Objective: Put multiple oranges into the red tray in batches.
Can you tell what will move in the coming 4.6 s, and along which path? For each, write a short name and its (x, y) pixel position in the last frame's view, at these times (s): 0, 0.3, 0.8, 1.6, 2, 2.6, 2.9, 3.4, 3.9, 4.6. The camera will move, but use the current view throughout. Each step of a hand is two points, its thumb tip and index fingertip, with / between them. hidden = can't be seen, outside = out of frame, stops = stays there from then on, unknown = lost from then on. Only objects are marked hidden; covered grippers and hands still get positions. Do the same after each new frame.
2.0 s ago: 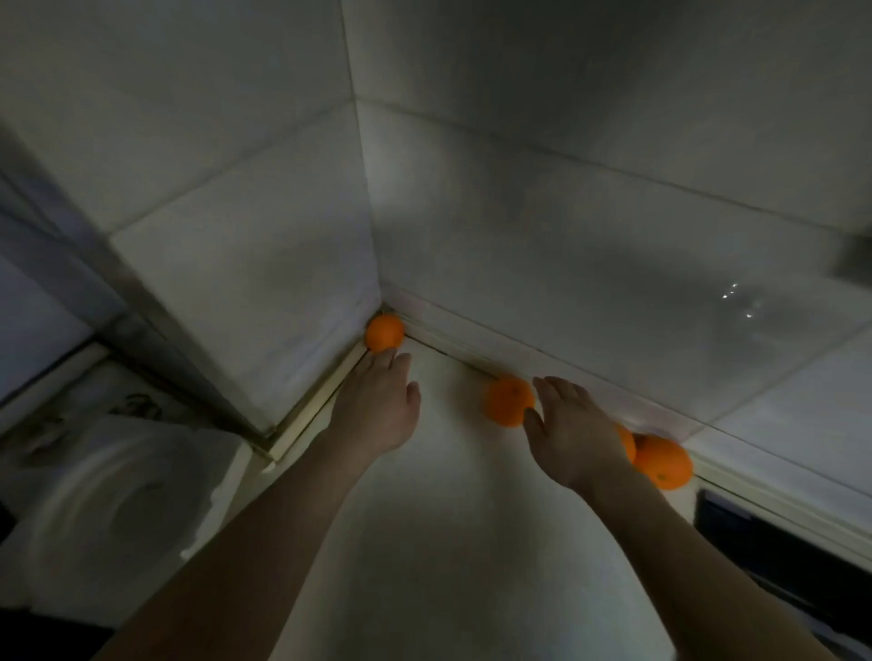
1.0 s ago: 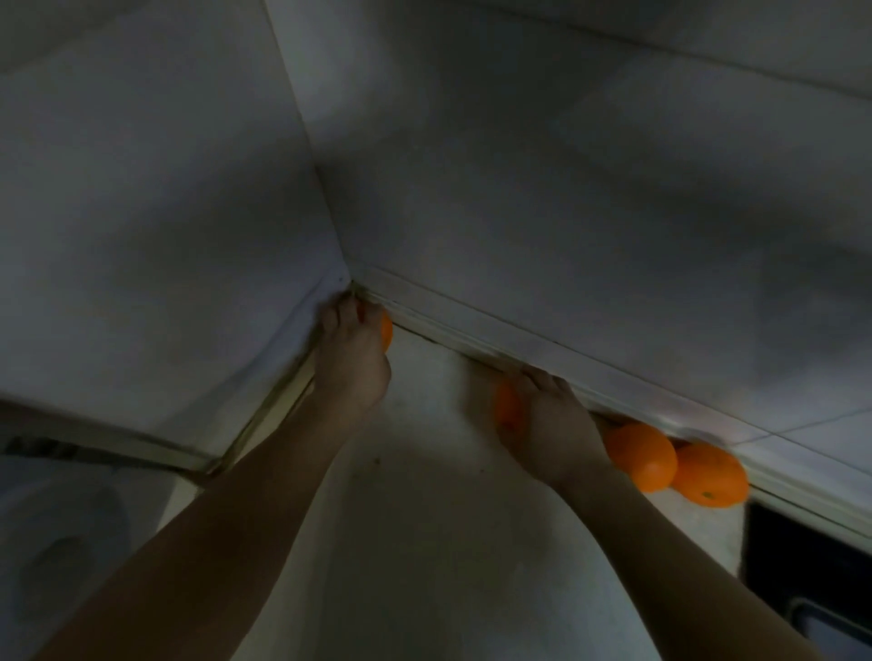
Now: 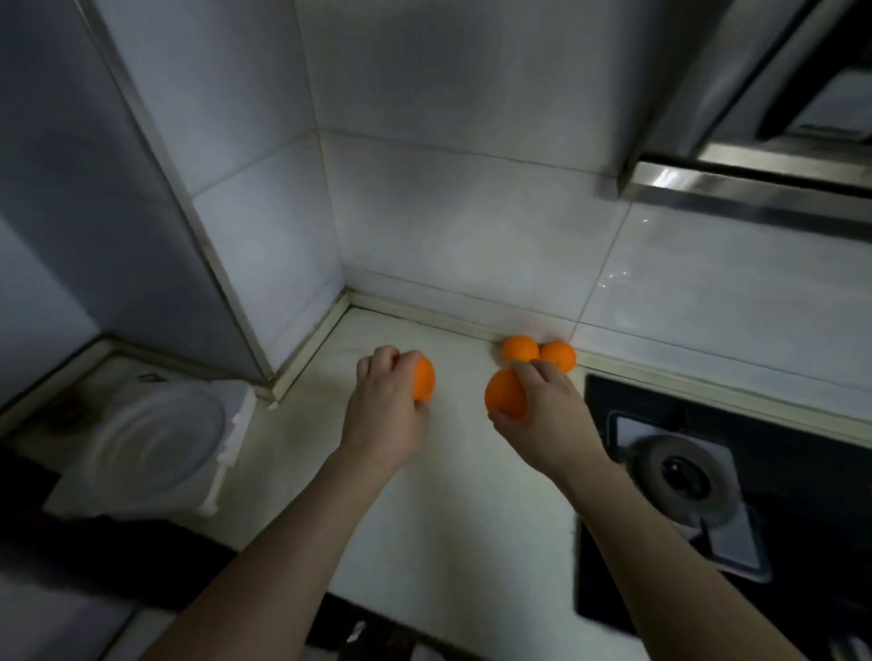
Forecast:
orange: (413, 377) (458, 478) outside hidden hidden hidden hidden hidden outside outside
orange: (510, 394) (580, 502) outside hidden hidden hidden hidden hidden outside outside
left hand: (418, 400)/(419, 355) (462, 504)/(465, 439) outside/(780, 607) unknown
right hand: (490, 413)/(511, 359) (555, 525)/(593, 449) outside unknown

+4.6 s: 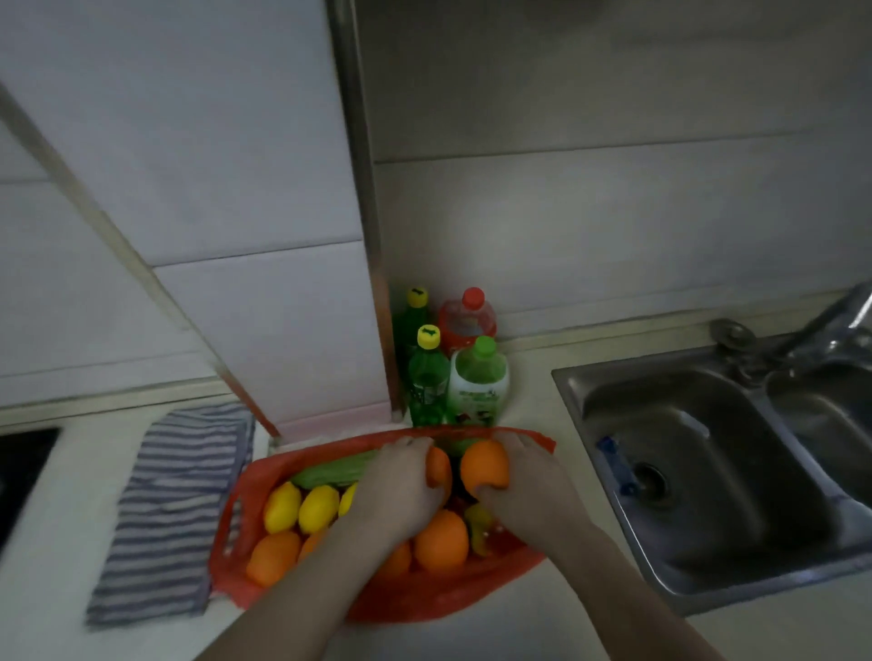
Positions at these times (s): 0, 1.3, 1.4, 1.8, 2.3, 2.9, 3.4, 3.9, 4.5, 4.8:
orange: (432, 470) (446, 449) (446, 449) (440, 453) (440, 453) (440, 453) (440, 453) (440, 453) hidden hidden
orange: (486, 466) (487, 441) (487, 441) (487, 445) (487, 445) (487, 445) (487, 445) (487, 445) hidden hidden
left hand: (442, 483)/(434, 447) (463, 464)/(446, 410) (461, 466)/(442, 410) (432, 486)/(424, 426) (328, 561)/(339, 495) outside unknown
right hand: (477, 480)/(488, 428) (488, 464)/(490, 407) (487, 467)/(491, 407) (477, 491)/(487, 427) (405, 602)/(434, 523) outside unknown

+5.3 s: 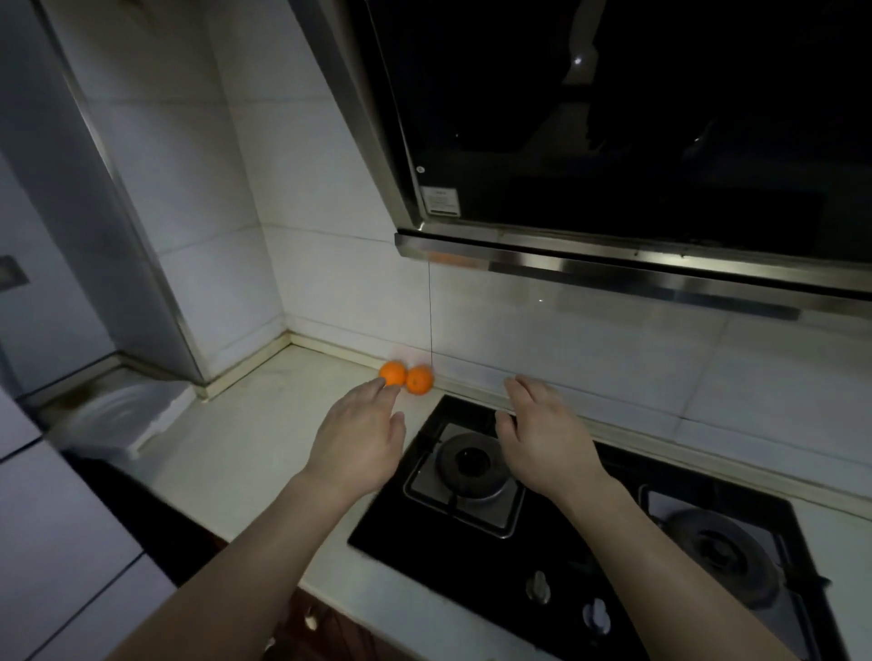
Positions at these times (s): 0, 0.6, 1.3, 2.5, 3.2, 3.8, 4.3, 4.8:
orange: (392, 373) (392, 373) (392, 373) (393, 374) (349, 346) (282, 373) (283, 421) (452, 597)
orange: (418, 380) (418, 380) (418, 380) (416, 380) (382, 352) (328, 385) (341, 448) outside
left hand: (400, 412)/(395, 392) (307, 362)/(316, 341) (312, 359)/(322, 345) (390, 378)/(395, 353) (343, 352)/(346, 325) (266, 386)/(275, 346) (260, 444)/(276, 387) (426, 647)/(458, 547)
right hand: (501, 409)/(509, 380) (376, 368)/(399, 352) (364, 366)/(387, 358) (411, 377)/(414, 361) (373, 353)/(381, 335) (307, 390)/(324, 363) (305, 461)/(339, 426) outside

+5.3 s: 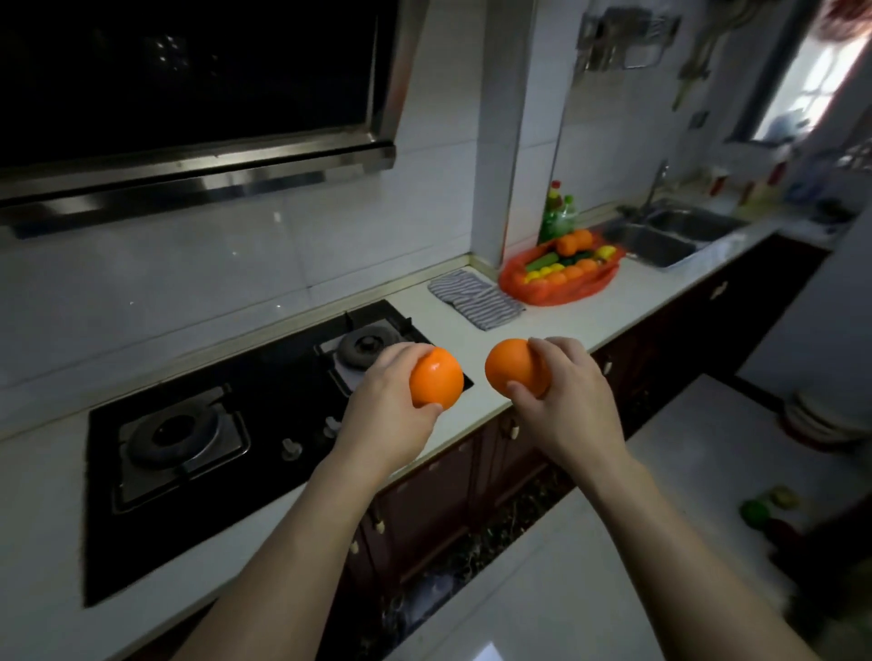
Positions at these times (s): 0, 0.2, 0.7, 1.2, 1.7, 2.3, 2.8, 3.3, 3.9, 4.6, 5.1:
orange: (435, 379) (474, 351) (516, 277) (565, 251) (600, 228) (565, 236) (551, 255) (534, 260) stops
orange: (515, 368) (546, 341) (567, 273) (612, 245) (643, 218) (591, 225) (567, 244) (550, 253) stops
left hand: (442, 401)/(431, 339) (480, 370)/(473, 316) (520, 286)/(516, 245) (573, 256)/(567, 220) (614, 230)/(605, 205) (576, 230)/(566, 220) (561, 246)/(552, 243) (542, 256)/(536, 245) (541, 258)/(531, 245) (544, 251)/(533, 237) (550, 238)/(539, 228)
right hand: (510, 382)/(531, 337) (541, 355)/(563, 316) (561, 282)/(580, 255) (608, 252)/(621, 231) (643, 223)/(649, 203) (594, 223)/(592, 209) (573, 237)/(568, 228) (560, 245)/(550, 237) (558, 249)/(547, 240) (561, 240)/(552, 230) (572, 231)/(566, 220)

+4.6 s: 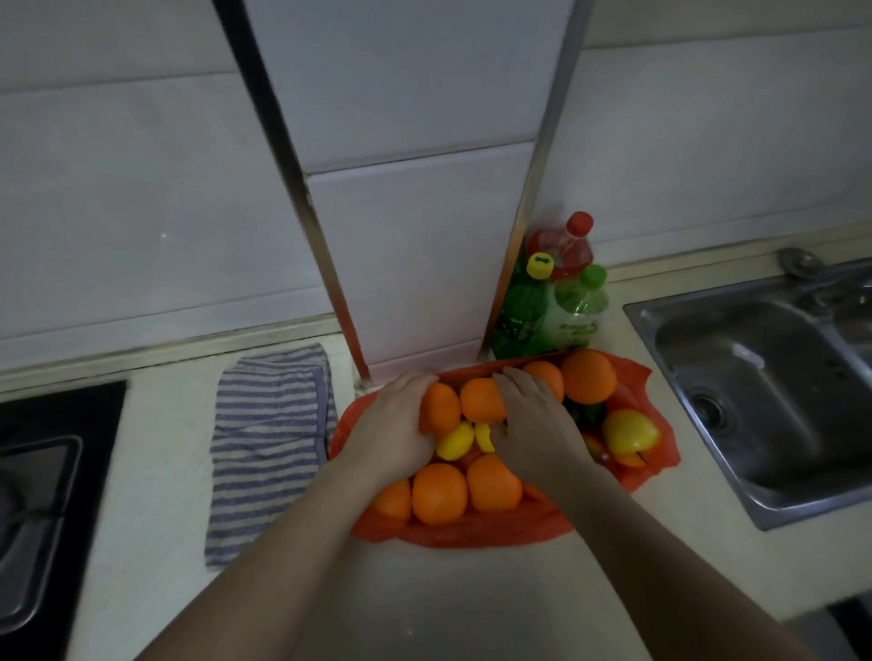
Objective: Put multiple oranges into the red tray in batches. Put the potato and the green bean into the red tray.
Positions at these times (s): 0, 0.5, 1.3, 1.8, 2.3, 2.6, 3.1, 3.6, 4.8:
left hand: (431, 430)/(435, 372) (407, 451)/(408, 393) outside outside outside outside unknown
right hand: (490, 414)/(496, 366) (477, 458)/(496, 401) outside unknown

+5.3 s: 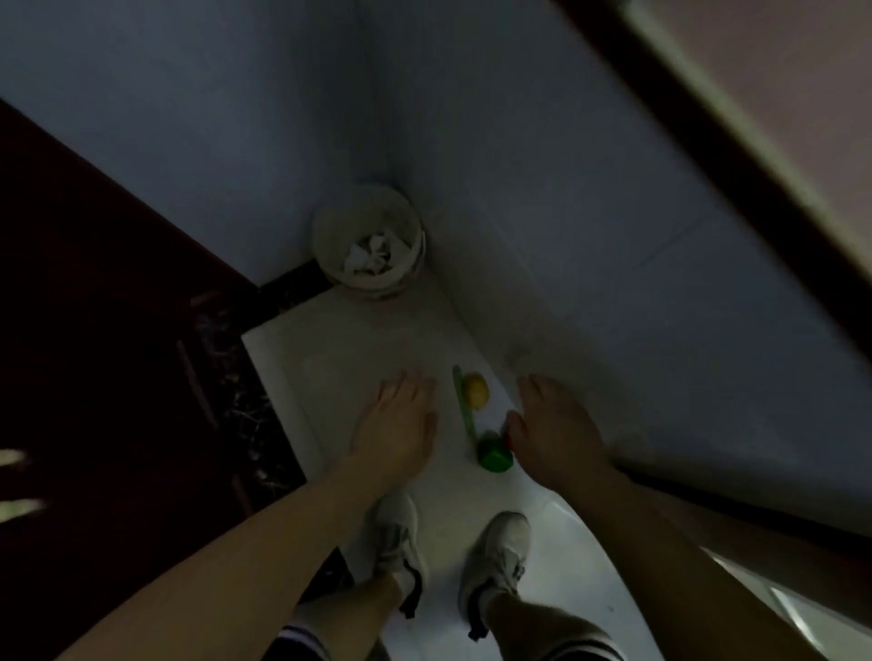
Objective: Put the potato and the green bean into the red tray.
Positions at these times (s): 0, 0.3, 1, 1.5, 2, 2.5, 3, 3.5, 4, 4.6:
potato: (476, 391) (476, 391) (476, 391) (474, 390) (476, 383) (468, 368) (459, 357) (431, 328) (321, 235) hidden
green bean: (465, 405) (465, 405) (465, 405) (466, 412) (464, 397) (446, 374) (437, 348) (374, 308) (151, 182) hidden
left hand: (432, 411)/(427, 381) (443, 403)/(439, 383) (452, 391)/(458, 369) (452, 394)/(468, 373) (450, 384)/(451, 381) (432, 380)/(427, 377) (422, 370)/(416, 367) (356, 346)/(355, 350) (117, 281)/(128, 291) unknown
right hand: (509, 407)/(522, 373) (490, 403)/(497, 383) (475, 396)/(483, 373) (468, 400)/(477, 372) (468, 396)/(478, 369) (463, 387)/(472, 351) (453, 379)/(458, 340) (416, 359)/(428, 294) (270, 310)/(288, 137) unknown

